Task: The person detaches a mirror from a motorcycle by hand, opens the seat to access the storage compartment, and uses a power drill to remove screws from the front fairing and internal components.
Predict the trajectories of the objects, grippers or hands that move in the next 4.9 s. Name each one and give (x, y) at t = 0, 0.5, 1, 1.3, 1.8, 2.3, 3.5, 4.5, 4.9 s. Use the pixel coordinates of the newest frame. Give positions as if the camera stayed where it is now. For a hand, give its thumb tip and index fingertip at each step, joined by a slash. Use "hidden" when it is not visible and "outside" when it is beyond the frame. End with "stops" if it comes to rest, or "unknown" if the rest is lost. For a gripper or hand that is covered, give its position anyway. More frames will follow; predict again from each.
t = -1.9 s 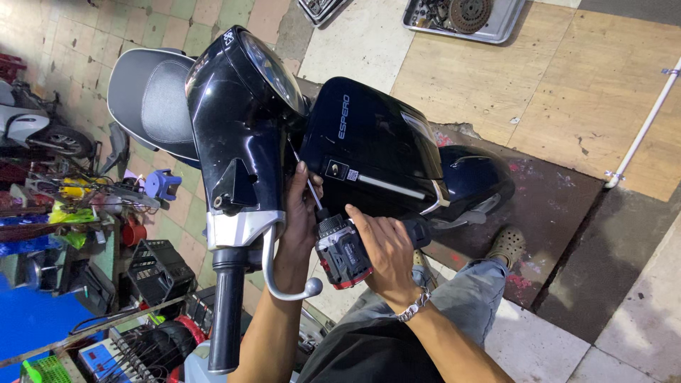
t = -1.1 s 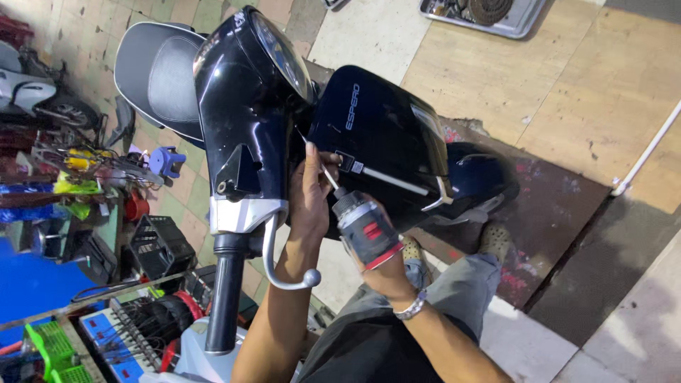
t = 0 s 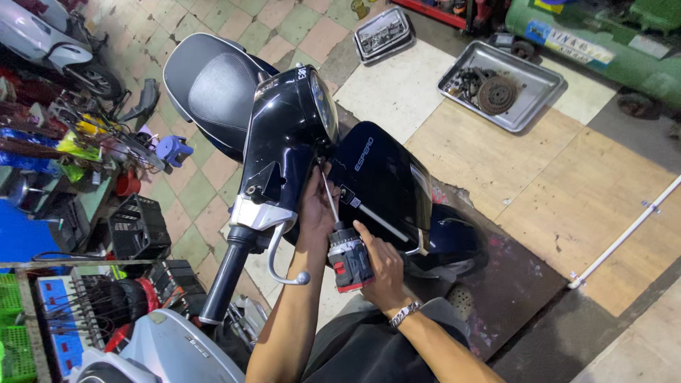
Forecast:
cordless power drill: (349, 260) (379, 267) (457, 254) (501, 144) (477, 63) (413, 75) (240, 102) (244, 89) (244, 89)
left hand: (314, 170)/(322, 165) (328, 171)/(334, 172) (353, 168)/(359, 170) (422, 146)/(429, 149) (414, 130)/(415, 127) (364, 166)/(363, 164) (429, 124)/(429, 127) (390, 183)/(387, 184) (352, 129)/(334, 147)
right hand: (352, 257)/(358, 220) (385, 262)/(381, 220) (463, 235)/(446, 203) (503, 145)/(489, 113) (494, 65)/(471, 51) (425, 61)/(402, 66) (259, 96)/(229, 86) (323, 96)/(321, 90) (329, 72)/(335, 88)

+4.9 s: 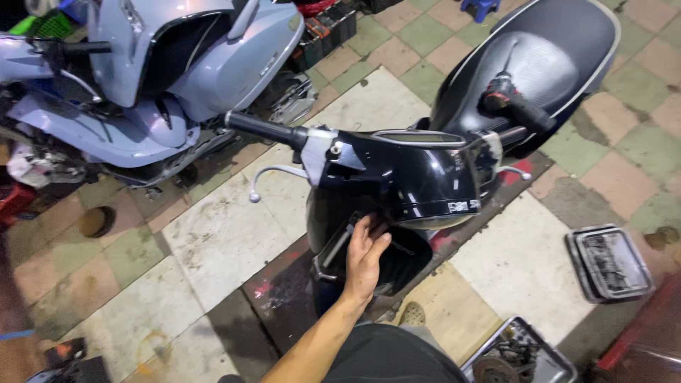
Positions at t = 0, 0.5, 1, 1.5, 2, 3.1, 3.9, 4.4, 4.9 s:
black headlight trim ring: (436, 215) (436, 215) (432, 216) (434, 232) (443, 251) (480, 246) (474, 233) (469, 223) hidden
black scooter handlebar with headlight: (415, 172) (415, 172) (415, 172) (415, 172) (415, 172) (415, 172) (415, 172) (406, 172) (390, 168)
left hand: (388, 238)/(380, 216) (407, 250)/(387, 216) (399, 232)/(384, 217) (406, 244)/(393, 238) (414, 273)/(396, 248) (449, 276)/(447, 277) (434, 263)/(436, 265) (439, 304)/(439, 301) (369, 280)/(374, 273)
right hand: (480, 215)/(464, 219) (480, 231)/(459, 219) (469, 208)/(455, 199) (473, 219)/(458, 215) (484, 236)/(470, 246) (507, 262)/(495, 261) (537, 210)/(534, 203) (538, 225)/(536, 241) (503, 273)/(495, 288)

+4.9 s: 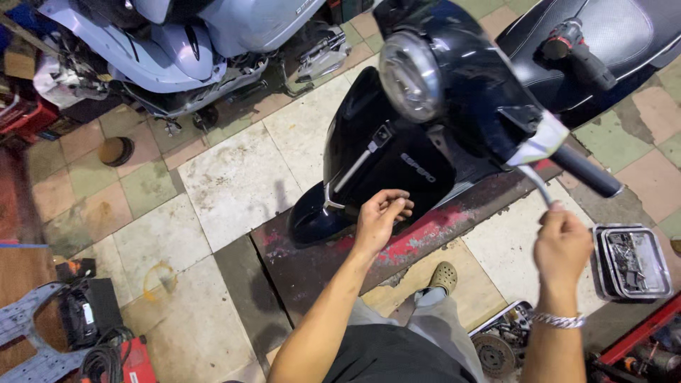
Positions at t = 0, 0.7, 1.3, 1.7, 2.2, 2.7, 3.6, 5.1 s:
black scooter handlebar with headlight: (452, 62) (465, 85) (459, 95) (466, 98) (475, 97) (467, 72) (442, 94) (411, 61)
left hand: (402, 199)/(408, 194) (425, 162)/(421, 135) (432, 169)/(424, 126) (408, 177)/(399, 137) (392, 180)/(389, 151) (399, 166)/(395, 144) (502, 112)/(406, 97) (506, 173)/(504, 172)
right hand: (556, 203)/(541, 223) (569, 198)/(546, 218) (565, 204)/(541, 224) (575, 200)/(552, 215) (553, 209)/(572, 200) (516, 210)/(586, 198) (559, 180)/(577, 176) (590, 108)/(601, 94)

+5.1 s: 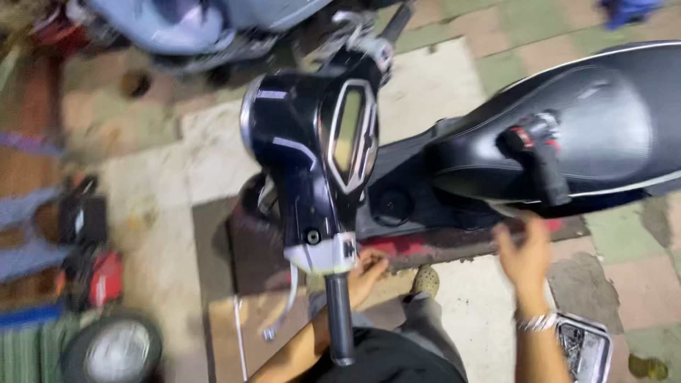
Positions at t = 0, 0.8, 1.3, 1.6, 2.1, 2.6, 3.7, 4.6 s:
cordless power drill: (535, 147) (479, 229) (386, 234) (377, 232) (352, 222) (353, 225) (354, 228) (362, 227)
left hand: (382, 266)/(384, 263) (358, 275)/(364, 270) (374, 247)/(364, 239) (369, 238)/(365, 232) (351, 216)/(338, 209) (348, 214)/(333, 206) (349, 215)/(335, 207) (354, 212)/(335, 208)
right hand: (492, 229)/(510, 217) (453, 234)/(449, 224) (376, 256)/(365, 255) (371, 249)/(360, 252) (354, 236)/(346, 244) (357, 236)/(352, 244) (360, 237)/(359, 244) (369, 236)/(365, 242)

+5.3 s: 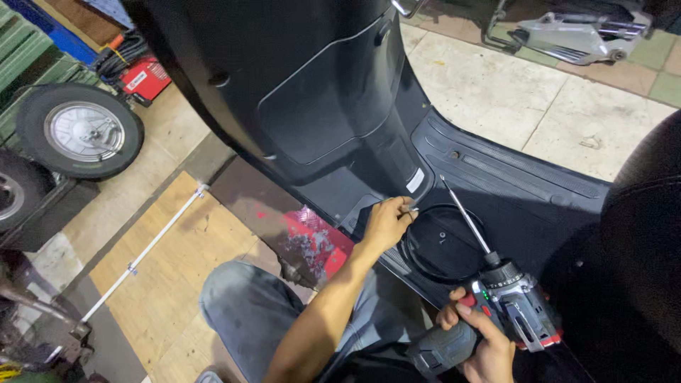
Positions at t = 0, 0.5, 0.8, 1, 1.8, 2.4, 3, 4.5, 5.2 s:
cordless power drill: (509, 309) (447, 236) (460, 237) (474, 238) (408, 191) (338, 200) (323, 177) (315, 161) (212, 197)
right hand: (465, 310)/(454, 299) (398, 247)/(386, 239) unknown

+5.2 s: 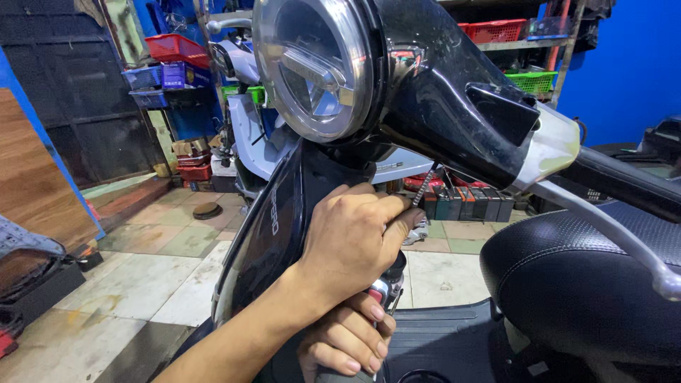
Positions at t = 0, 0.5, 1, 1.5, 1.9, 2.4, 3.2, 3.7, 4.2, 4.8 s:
cordless power drill: (381, 293) (385, 296) (384, 282) (389, 282) (391, 284) (394, 285) (392, 286) (394, 287) (390, 291) (386, 316)
left hand: (420, 215)/(404, 218) (424, 215)/(413, 218) (418, 211)/(406, 209) (425, 216)/(416, 211) (425, 214)/(416, 210) (425, 215)/(418, 214) (425, 213)/(414, 213) (428, 218)/(419, 216) (405, 242)/(395, 218) (356, 306)/(381, 298)
right hand: (381, 302)/(385, 318) (376, 324)/(367, 308) (408, 319)/(405, 321) (411, 328)/(407, 318) (412, 329)/(406, 320) (414, 320)/(407, 323) (415, 326)/(408, 328) (418, 324)/(411, 324) (414, 326)/(413, 327) (424, 323)/(378, 351)

